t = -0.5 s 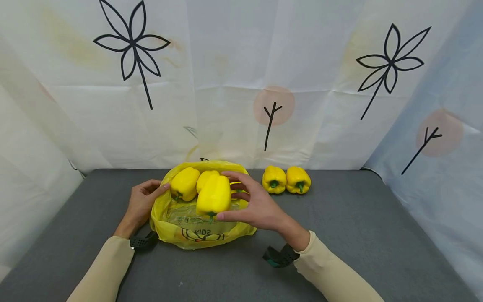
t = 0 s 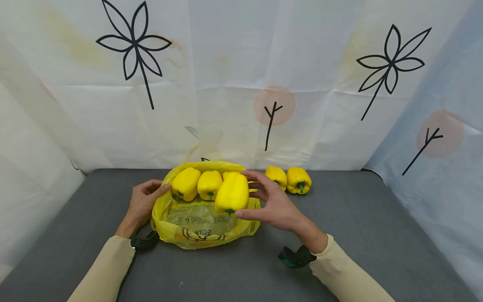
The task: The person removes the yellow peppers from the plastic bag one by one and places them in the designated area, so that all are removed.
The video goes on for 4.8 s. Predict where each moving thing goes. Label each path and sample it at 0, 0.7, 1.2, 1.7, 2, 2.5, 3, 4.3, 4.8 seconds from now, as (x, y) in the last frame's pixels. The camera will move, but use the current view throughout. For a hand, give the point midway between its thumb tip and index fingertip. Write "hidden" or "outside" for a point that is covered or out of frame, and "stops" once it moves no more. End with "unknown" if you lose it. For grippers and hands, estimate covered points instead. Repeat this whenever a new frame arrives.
yellow bell pepper: (232, 193) (257, 186) (278, 175) (297, 168) (306, 165) (320, 165) (328, 170) (326, 184) (324, 183)
right hand: (237, 193) (262, 185) (283, 174) (303, 166) (312, 163) (326, 162) (336, 166) (331, 177) (330, 176)

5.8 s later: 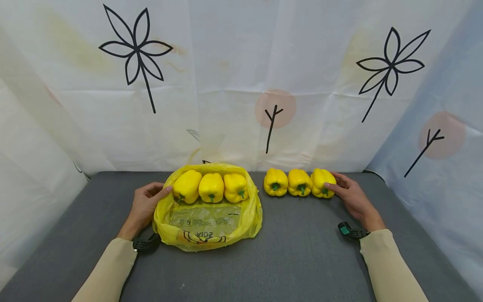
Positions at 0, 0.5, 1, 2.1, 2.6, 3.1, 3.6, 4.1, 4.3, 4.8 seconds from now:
right hand: (328, 177) (327, 177) (329, 176) (336, 162) (321, 159) (298, 157) (280, 156) (258, 156) (252, 157) (242, 165)

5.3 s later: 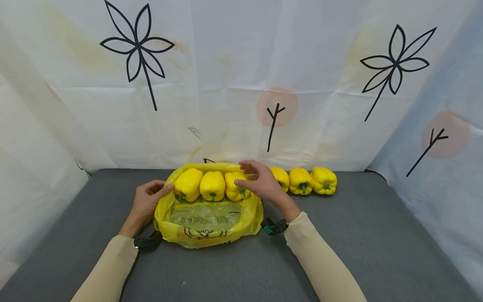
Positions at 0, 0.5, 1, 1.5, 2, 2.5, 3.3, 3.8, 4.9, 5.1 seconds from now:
yellow bell pepper: (236, 186) (236, 186) (236, 187) (236, 188) (236, 188) (238, 183) (254, 184) (271, 198) (280, 205) (280, 206)
right hand: (236, 173) (236, 177) (236, 179) (234, 182) (233, 183) (236, 177) (252, 179) (271, 192) (281, 198) (281, 198)

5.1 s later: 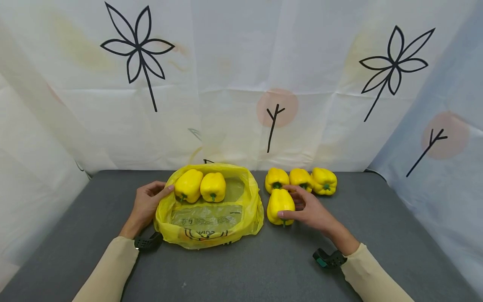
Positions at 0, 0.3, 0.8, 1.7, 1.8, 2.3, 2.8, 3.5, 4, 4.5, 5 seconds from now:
right hand: (281, 199) (282, 198) (282, 197) (282, 198) (282, 197) (288, 191) (283, 181) (248, 172) (230, 170) (215, 172) (212, 176)

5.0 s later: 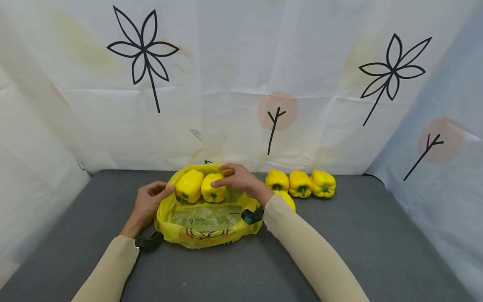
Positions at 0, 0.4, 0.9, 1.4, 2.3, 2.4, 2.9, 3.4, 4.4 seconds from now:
yellow bell pepper: (214, 188) (213, 188) (213, 188) (213, 187) (217, 190) (219, 191) (231, 197) (246, 199) (276, 198)
right hand: (213, 177) (212, 180) (212, 182) (211, 182) (217, 186) (219, 187) (231, 194) (247, 196) (279, 194)

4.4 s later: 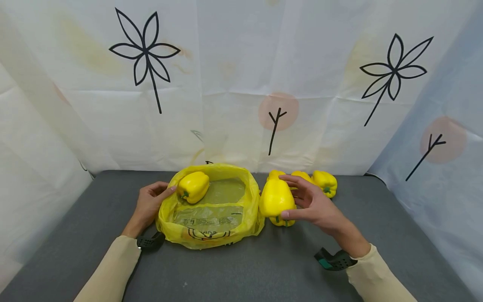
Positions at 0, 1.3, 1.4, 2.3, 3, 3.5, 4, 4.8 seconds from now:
yellow bell pepper: (277, 198) (312, 197) (314, 198) (312, 205) (309, 207) stops
right hand: (280, 194) (315, 192) (316, 193) (315, 199) (312, 202) (312, 203) (312, 201) (318, 193)

